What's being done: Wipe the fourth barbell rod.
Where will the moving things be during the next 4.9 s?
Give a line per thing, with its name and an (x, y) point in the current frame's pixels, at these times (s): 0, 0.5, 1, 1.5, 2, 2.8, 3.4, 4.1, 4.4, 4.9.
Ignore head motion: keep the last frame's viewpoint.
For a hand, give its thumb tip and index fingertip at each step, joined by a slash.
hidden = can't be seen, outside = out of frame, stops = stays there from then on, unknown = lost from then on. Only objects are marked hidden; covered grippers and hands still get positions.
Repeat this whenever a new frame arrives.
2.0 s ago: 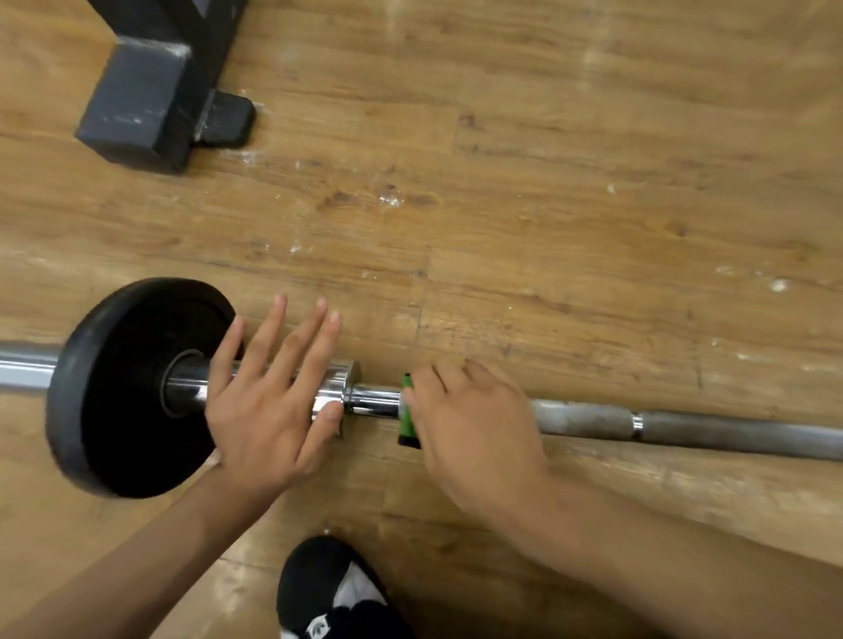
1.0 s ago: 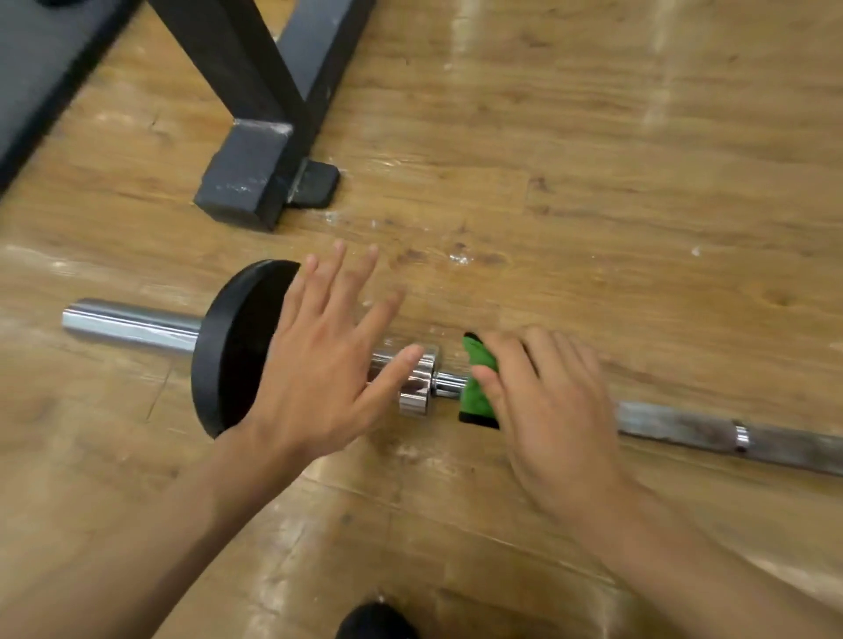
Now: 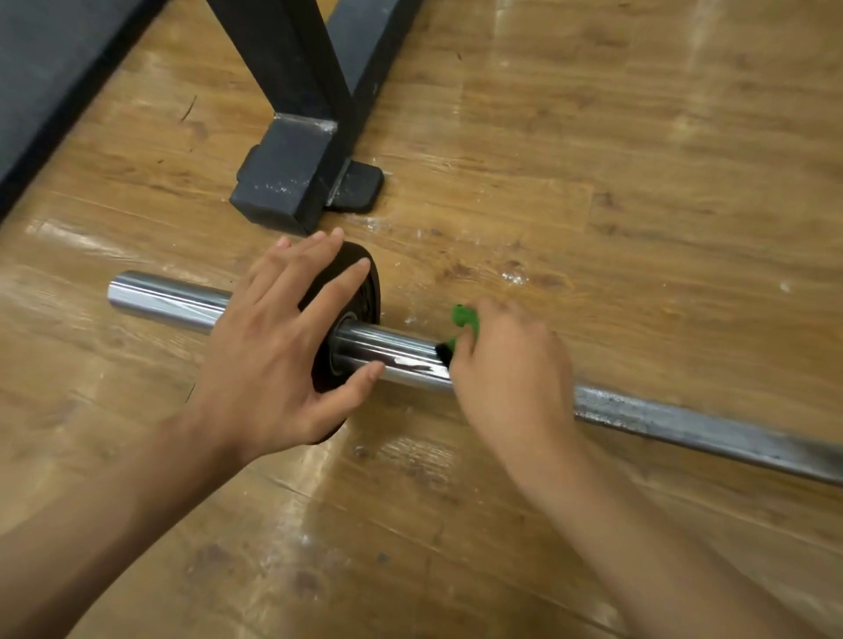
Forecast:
green and black cloth: (462, 329) (478, 382) (463, 386) (430, 507) (394, 528) (362, 500) (386, 457) (384, 477) (401, 469) (355, 396)
steel barbell with black plates: (411, 358) (420, 373) (405, 418) (378, 493) (347, 555) (311, 513) (346, 491) (315, 474) (311, 461) (313, 421)
left hand: (382, 350)/(357, 262) (379, 364)/(349, 285) (366, 458)/(325, 353) (343, 456)/(332, 360) (317, 554)/(308, 452) (320, 521)/(310, 414) (349, 430)/(337, 353) (320, 464)/(307, 398) (307, 450)/(290, 381) (306, 427)/(288, 340)
right hand: (474, 338)/(470, 317) (484, 380)/(499, 356) (467, 363)/(470, 389) (437, 518)/(442, 478) (379, 506)/(396, 510) (368, 512)/(393, 488) (395, 403)/(399, 418) (390, 494)/(420, 447) (428, 494)/(402, 427) (368, 372)/(390, 366)

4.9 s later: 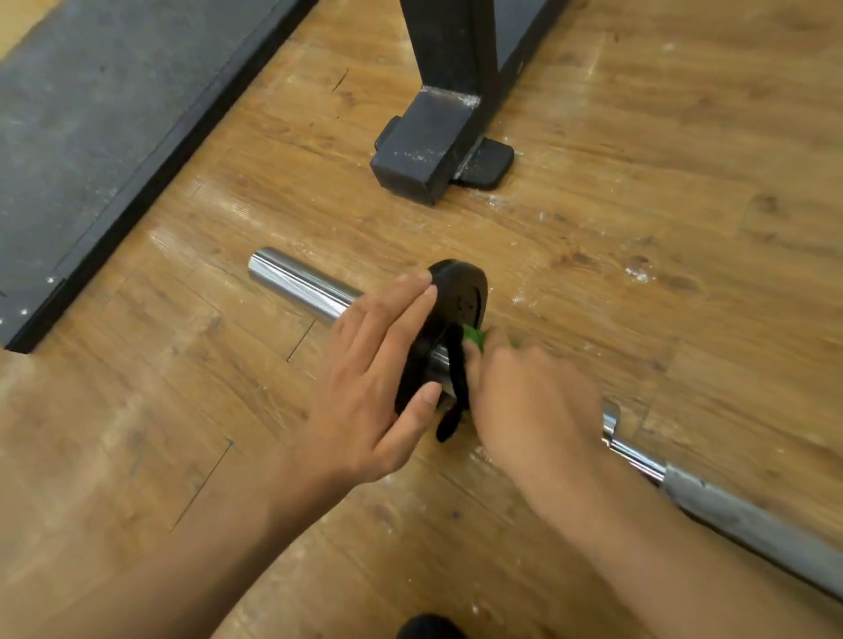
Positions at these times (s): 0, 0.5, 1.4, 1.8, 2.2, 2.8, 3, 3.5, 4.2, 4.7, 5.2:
green and black cloth: (466, 356) (485, 345) (431, 431) (437, 361) (295, 315) (368, 364) (351, 353) (299, 348) (380, 307) (453, 240) (366, 271)
steel barbell with black plates: (441, 362) (451, 336) (391, 465) (398, 456) (331, 440) (315, 427) (343, 408) (315, 423) (377, 354) (473, 278) (404, 309)
left hand: (439, 364)/(428, 287) (464, 338)/(452, 256) (398, 495)/(385, 386) (333, 459)/(322, 343) (246, 372)/(252, 284) (367, 392)/(389, 351) (347, 357)/(351, 349) (292, 342)/(304, 348) (371, 331)/(376, 285) (453, 251)/(451, 234) (367, 259)/(365, 266)
right hand: (486, 334)/(501, 336) (486, 391)/(499, 343) (418, 430)/(436, 400) (421, 360)/(444, 334) (264, 330)/(300, 295) (325, 375)/(382, 307) (333, 392)/(401, 317) (311, 438)/(373, 340) (400, 296)/(445, 215) (499, 182)/(499, 151) (414, 241)/(433, 202)

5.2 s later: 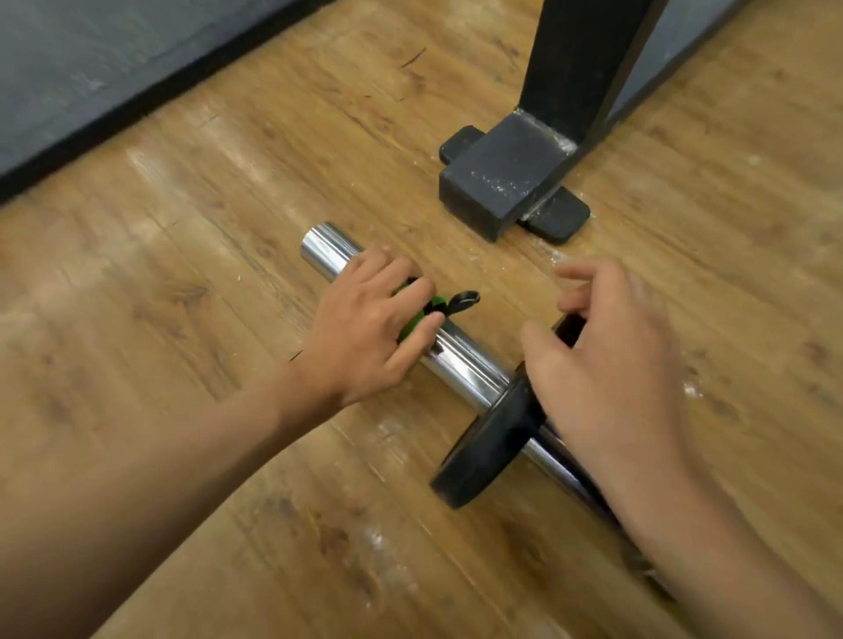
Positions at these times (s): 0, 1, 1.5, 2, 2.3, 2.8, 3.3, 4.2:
green and black cloth: (424, 310) (293, 449) (280, 389) (395, 344) (383, 240) (419, 211) (404, 321) (188, 426)
steel barbell with black plates: (516, 415) outside outside (438, 480) (520, 410) (538, 352) (502, 438) outside
left hand: (435, 301)/(419, 299) (271, 478)/(280, 434) (273, 408)/(281, 367) (398, 374)/(396, 326) (392, 250)/(387, 232) (433, 235)/(420, 211) (414, 323)/(407, 308) (202, 433)/(200, 422)
right hand: (527, 318)/(546, 270) outside/(363, 490) (314, 597)/(307, 523) (435, 446)/(447, 390) (545, 328)/(520, 285) (535, 294)/(542, 241) (490, 366)/(530, 309) outside/(325, 550)

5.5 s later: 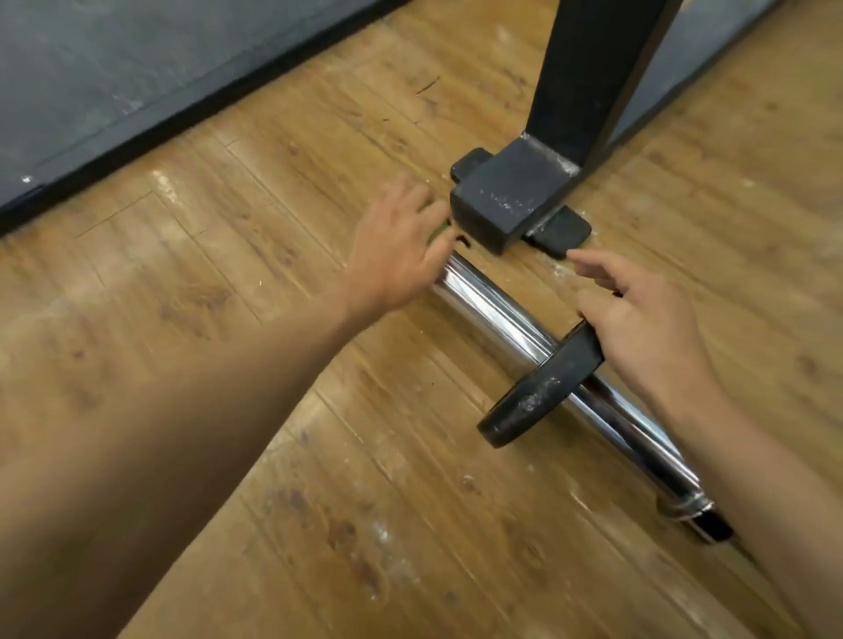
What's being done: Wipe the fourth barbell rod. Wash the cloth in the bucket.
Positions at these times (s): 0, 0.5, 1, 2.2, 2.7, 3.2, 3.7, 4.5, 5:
green and black cloth: (449, 233) (453, 287) (459, 381) hidden hidden hidden hidden hidden hidden
steel barbell with black plates: (566, 372) (541, 397) (515, 486) hidden hidden hidden hidden hidden hidden
left hand: (447, 221)/(435, 232) (470, 287)/(458, 288) (487, 411)/(467, 391) unknown
right hand: (569, 290)/(562, 250) (552, 321)/(548, 259) (432, 462)/(509, 338) unknown

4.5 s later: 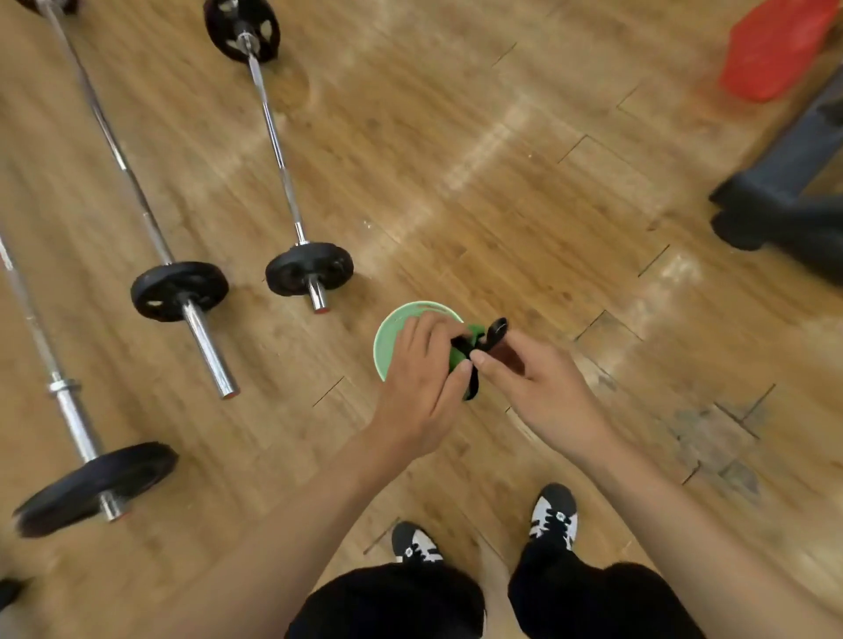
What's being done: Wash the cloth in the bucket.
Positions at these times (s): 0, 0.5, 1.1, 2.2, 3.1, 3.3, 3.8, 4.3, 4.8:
green and black cloth: (468, 349) (443, 356) (417, 318) (389, 355) (417, 329) (418, 327) (416, 321) (428, 322) (423, 351)
left hand: (462, 354)/(463, 338) (441, 346)/(427, 365) (384, 322)/(381, 330) (368, 335)/(366, 310) (375, 326)/(376, 328) (369, 318)/(370, 316) (373, 324)/(375, 312) (381, 327)/(385, 324) (419, 327)/(425, 335)
right hand: (477, 351)/(470, 352) (456, 341)/(458, 341) (478, 290)/(475, 295) (427, 329)/(417, 334) (454, 313)/(449, 314) (464, 300)/(455, 315) (456, 304)/(448, 300) (461, 298)/(458, 293) (423, 350)/(415, 348)

